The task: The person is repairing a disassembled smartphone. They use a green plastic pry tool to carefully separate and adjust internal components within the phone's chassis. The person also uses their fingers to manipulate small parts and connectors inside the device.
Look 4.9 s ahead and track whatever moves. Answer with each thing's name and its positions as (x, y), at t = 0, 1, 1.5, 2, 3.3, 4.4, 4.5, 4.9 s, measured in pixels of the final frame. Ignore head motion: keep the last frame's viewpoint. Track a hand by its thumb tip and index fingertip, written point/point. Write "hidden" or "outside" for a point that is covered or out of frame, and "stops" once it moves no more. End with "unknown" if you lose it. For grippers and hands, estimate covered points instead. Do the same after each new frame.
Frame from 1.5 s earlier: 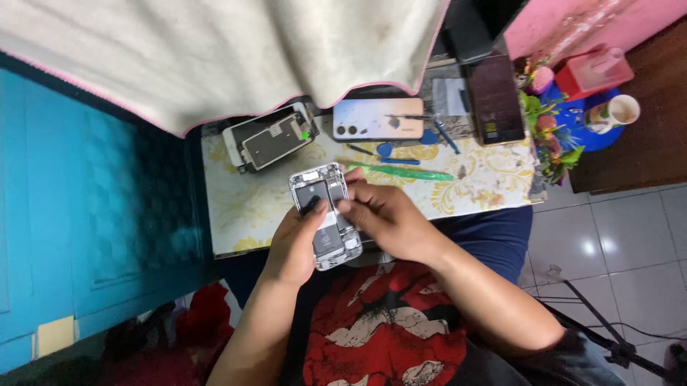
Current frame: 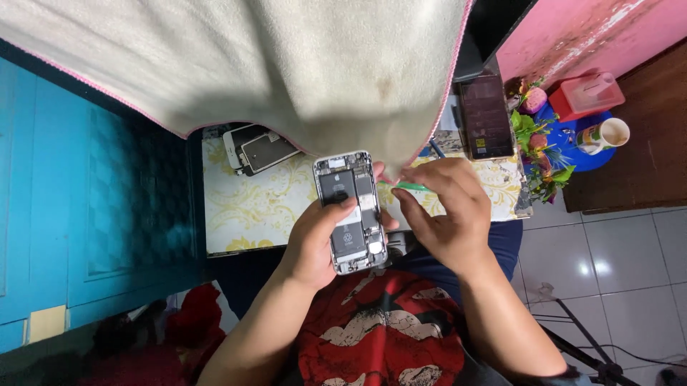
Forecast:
opened smartphone chassis with battery: (350, 212) (345, 219) (341, 231) (348, 221) (349, 208) (333, 186) (333, 188) (337, 192)
cream towel with pink trim: (284, 66) (293, 69) (290, 68) (302, 61) (297, 57) (282, 57) stops
left hand: (356, 203)/(382, 166) (366, 213)/(366, 180) (356, 234)/(367, 188) (365, 223)/(373, 190) (366, 184)/(362, 160) (345, 146)/(346, 140) (348, 147)/(350, 140) (350, 155)/(352, 149)
right hand: (396, 188)/(407, 174) (400, 163)/(407, 173) (395, 167)/(406, 174) (388, 184)/(383, 179) (378, 174)/(370, 175) (381, 161)/(380, 164) (373, 168)/(375, 172) (386, 160)/(384, 157)

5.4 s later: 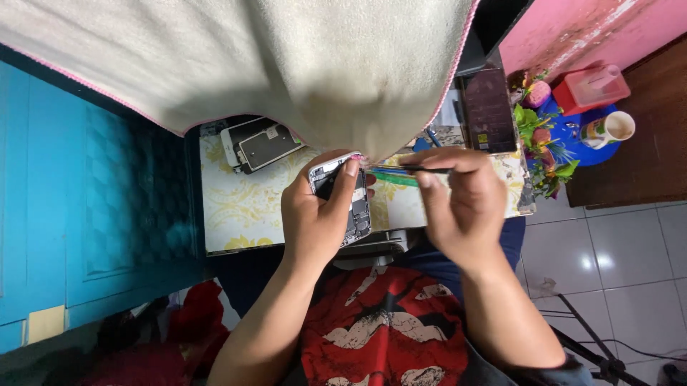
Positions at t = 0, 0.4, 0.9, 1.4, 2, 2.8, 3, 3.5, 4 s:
opened smartphone chassis with battery: (341, 199) (338, 200) (341, 199) (338, 197) (337, 192) (337, 189) (338, 188) (328, 194) (306, 197)
black-handled metal tweezers: (413, 168) (392, 174) (391, 175) (420, 171) (379, 169) (365, 166) (366, 166) (373, 172) (414, 126)
left hand: (351, 164)/(347, 154) (342, 167)/(343, 158) (349, 166)/(349, 156) (345, 164)/(346, 156) (348, 167)/(348, 155) (349, 170)/(345, 157) (348, 170)/(346, 157) (336, 172)/(335, 161) (315, 167)/(313, 159)
right hand: (419, 174)/(428, 167) (395, 178)/(401, 176) (395, 175)/(399, 174) (428, 174)/(429, 136) (386, 164)/(377, 165) (375, 165)/(367, 168) (370, 164)/(368, 161) (376, 162)/(371, 176) (376, 165)/(370, 161)

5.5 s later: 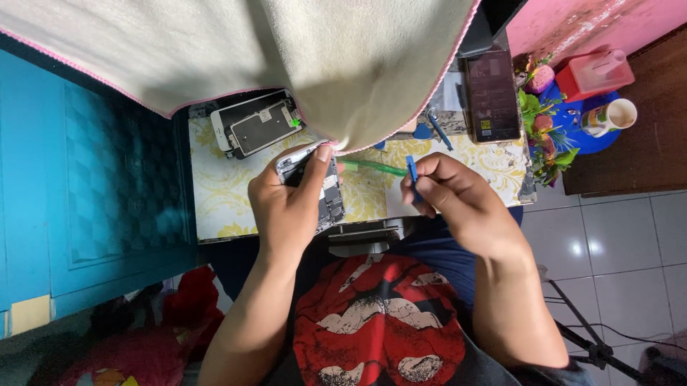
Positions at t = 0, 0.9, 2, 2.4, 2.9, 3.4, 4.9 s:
opened smartphone chassis with battery: (311, 189) (318, 199) (330, 204) (329, 198) (322, 200) (321, 199) (319, 187)
cream towel with pink trim: (273, 51) (277, 61) (278, 33) (275, 24) (280, 8) (271, 23) (269, 23)
blue plastic pry tool: (413, 177) (366, 167) (397, 213) (368, 222) (366, 229) (364, 165) (341, 163)
left hand: (326, 151)/(328, 151) (332, 165)/(332, 161) (333, 169)/(338, 142) (339, 168)/(347, 144) (333, 167)/(338, 155) (325, 167)/(330, 156) (328, 169)/(331, 148)
right hand: (422, 185)/(410, 187) (387, 170)/(380, 171) (352, 160)/(392, 193) (356, 151)/(376, 194) (317, 207)/(370, 205) (380, 168)/(374, 168) (352, 168)/(348, 167)

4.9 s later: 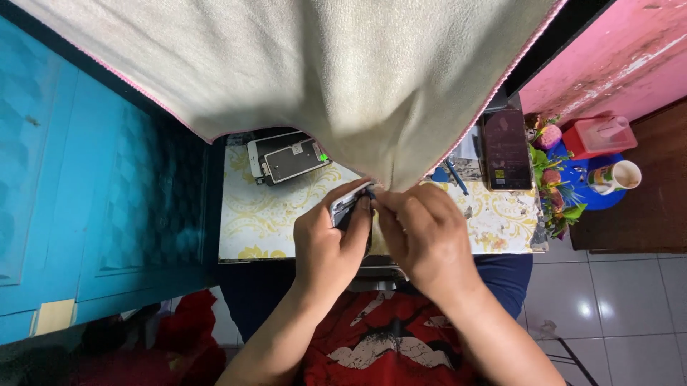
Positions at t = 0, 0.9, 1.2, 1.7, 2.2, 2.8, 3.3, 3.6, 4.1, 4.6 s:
opened smartphone chassis with battery: (352, 214) (336, 232) (337, 240) (341, 218) (377, 205) (373, 215) (372, 207) (368, 206) (374, 202) (372, 200)
cream towel with pink trim: (324, 73) (294, 52) (294, 52) (302, 63) (312, 60) (323, 58) (330, 52) stops
blue plastic pry tool: (375, 194) (424, 198) stops
left hand: (362, 199)/(367, 181) (344, 201)/(347, 186) (345, 209)/(353, 198) (361, 208)/(364, 178) (394, 196)/(394, 151) (378, 212)/(363, 146) (377, 212)/(379, 168) (372, 209)/(376, 170) (378, 215)/(389, 175) (374, 208)/(383, 180)
right hand: (384, 200)/(381, 199) (435, 185)/(432, 177) (435, 126)/(448, 124) (442, 160)/(448, 159) (434, 172)/(451, 181) (395, 170)/(395, 172) (393, 172)/(392, 171) (395, 176)/(384, 175) (401, 171)/(402, 171) (396, 171)/(393, 173)

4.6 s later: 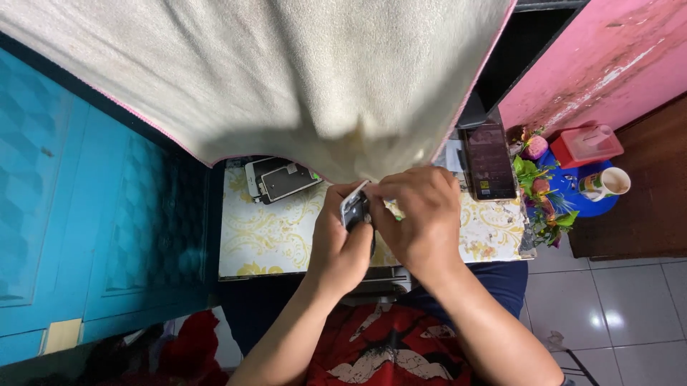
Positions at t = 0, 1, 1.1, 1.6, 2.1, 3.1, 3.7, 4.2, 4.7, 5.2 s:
opened smartphone chassis with battery: (357, 214) (364, 206) (358, 213) (339, 253) (333, 272) (275, 258) (293, 243) (296, 238) (322, 232) (343, 235)
cream towel with pink trim: (307, 83) (300, 77) (300, 78) (279, 116) stops
green plastic toothbrush: (389, 220) (389, 220) (389, 220) (389, 220) (389, 220) (397, 220) (401, 208) stops
small black phone component: hidden hidden hidden hidden (342, 225) (342, 225) (342, 225) (341, 226) (368, 215) (352, 229)
left hand: (360, 222)/(367, 195) (365, 220)/(371, 184) (365, 224)/(369, 190) (342, 246)/(342, 206) (337, 268)/(333, 220) (222, 230)/(258, 207) (241, 231)/(264, 208) (243, 238)/(262, 217) (287, 232)/(293, 208) (339, 257)/(336, 221)
right hand: (377, 187)/(373, 189) (391, 184)/(382, 190) (410, 169)/(406, 173) (387, 225)/(388, 229) (370, 234)/(366, 221) (402, 227)/(393, 245) (353, 235)/(357, 222) (346, 229)/(351, 224) (373, 219)/(376, 215) (351, 231)/(360, 229)

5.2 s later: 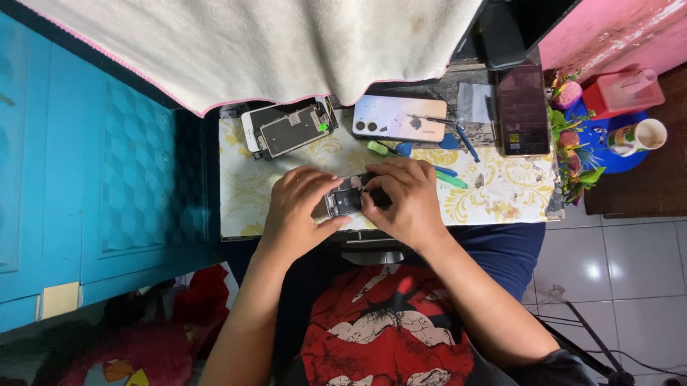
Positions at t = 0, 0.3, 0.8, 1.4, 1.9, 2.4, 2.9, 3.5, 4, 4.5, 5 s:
small black phone component: (364, 190) (361, 188) (352, 188) (344, 194) (346, 197) (341, 182) (322, 186) (324, 185) hidden hidden hidden
left hand: (348, 219)/(345, 180) (347, 214)/(345, 186) (350, 194)/(350, 192) (344, 197)/(343, 203) (344, 200)/(342, 210) (338, 208)/(310, 182) (330, 217)/(316, 186) (329, 215)/(321, 190) (329, 214)/(326, 188) (337, 216)/(330, 184) (338, 216)/(329, 189)
right hand: (362, 191)/(371, 189) (359, 192)/(370, 190) (356, 191)/(363, 188) (351, 196)/(359, 191) (354, 200)/(358, 194) (347, 185)/(351, 183) (334, 180)/(338, 182) (344, 181)/(347, 181) (357, 189)/(352, 185) (353, 191)/(351, 189) (345, 198)/(344, 192)

